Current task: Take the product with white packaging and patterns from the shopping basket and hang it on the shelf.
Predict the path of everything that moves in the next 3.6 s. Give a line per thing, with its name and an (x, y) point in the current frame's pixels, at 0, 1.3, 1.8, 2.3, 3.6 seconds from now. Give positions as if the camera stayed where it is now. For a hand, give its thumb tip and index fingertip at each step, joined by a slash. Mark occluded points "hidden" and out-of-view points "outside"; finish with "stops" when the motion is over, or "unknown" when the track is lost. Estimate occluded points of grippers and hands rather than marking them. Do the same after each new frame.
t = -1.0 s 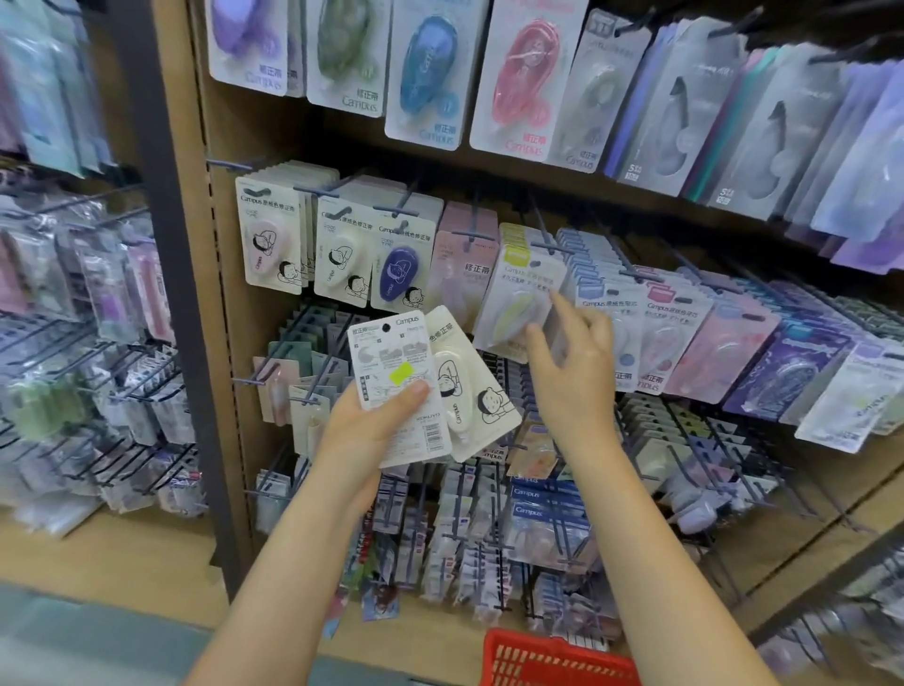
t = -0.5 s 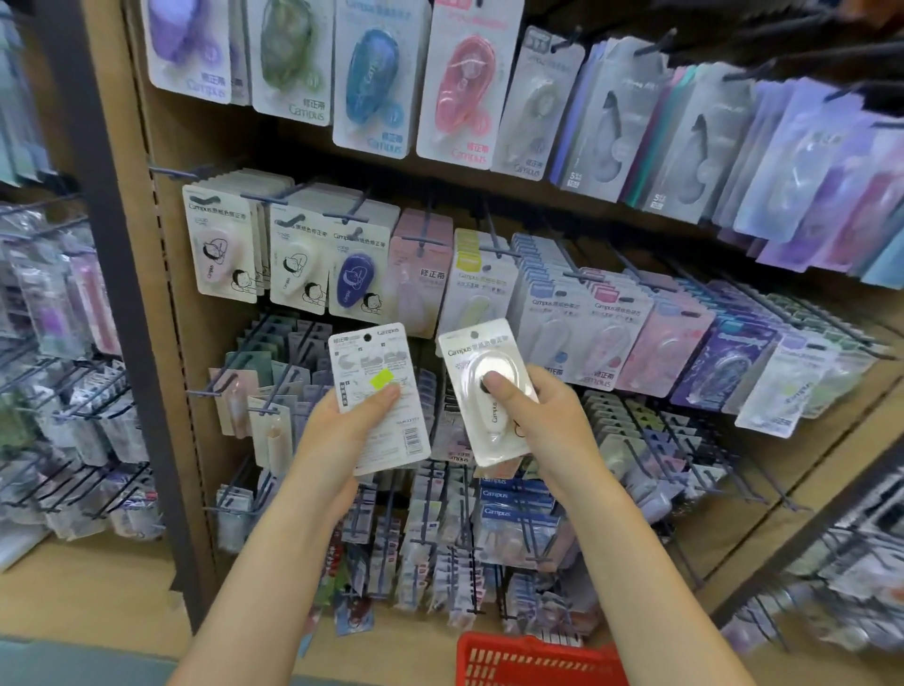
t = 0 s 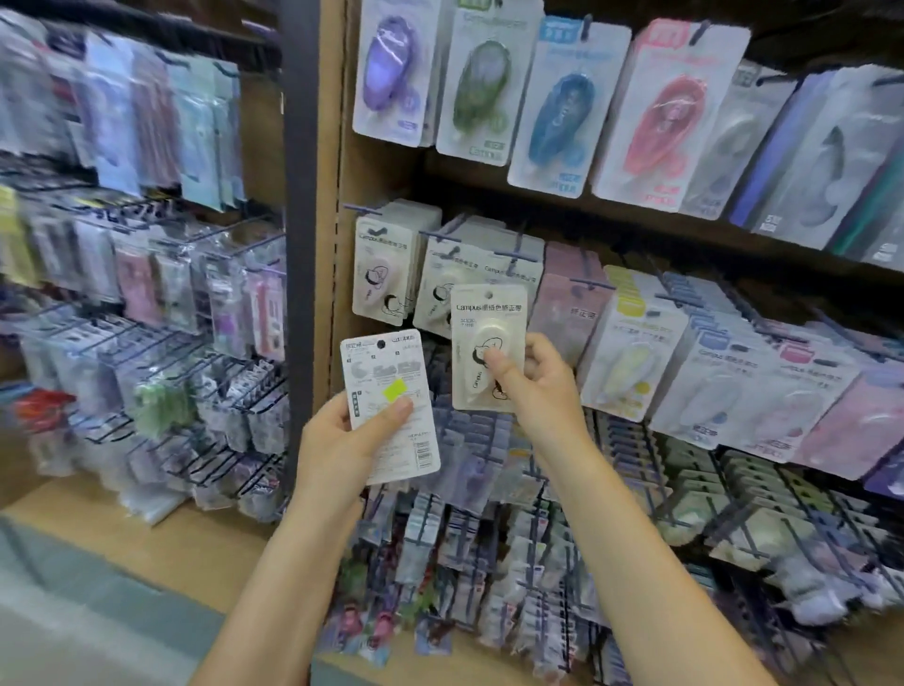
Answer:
white correction tape pack with black cartoon patterns: (489, 347) (444, 296) stops
white and yellow correction tape pack: (390, 406) (469, 369) (479, 357) (529, 399) (635, 353)
left hand: (408, 404)/(400, 386) (488, 412)/(463, 337) (460, 358)/(474, 353) (516, 397)/(513, 384) (610, 366)/(626, 317)
right hand: (491, 348)/(494, 340) (490, 347)/(468, 356) (482, 364)/(487, 350) (539, 393)/(544, 382) (642, 370)/(665, 321)

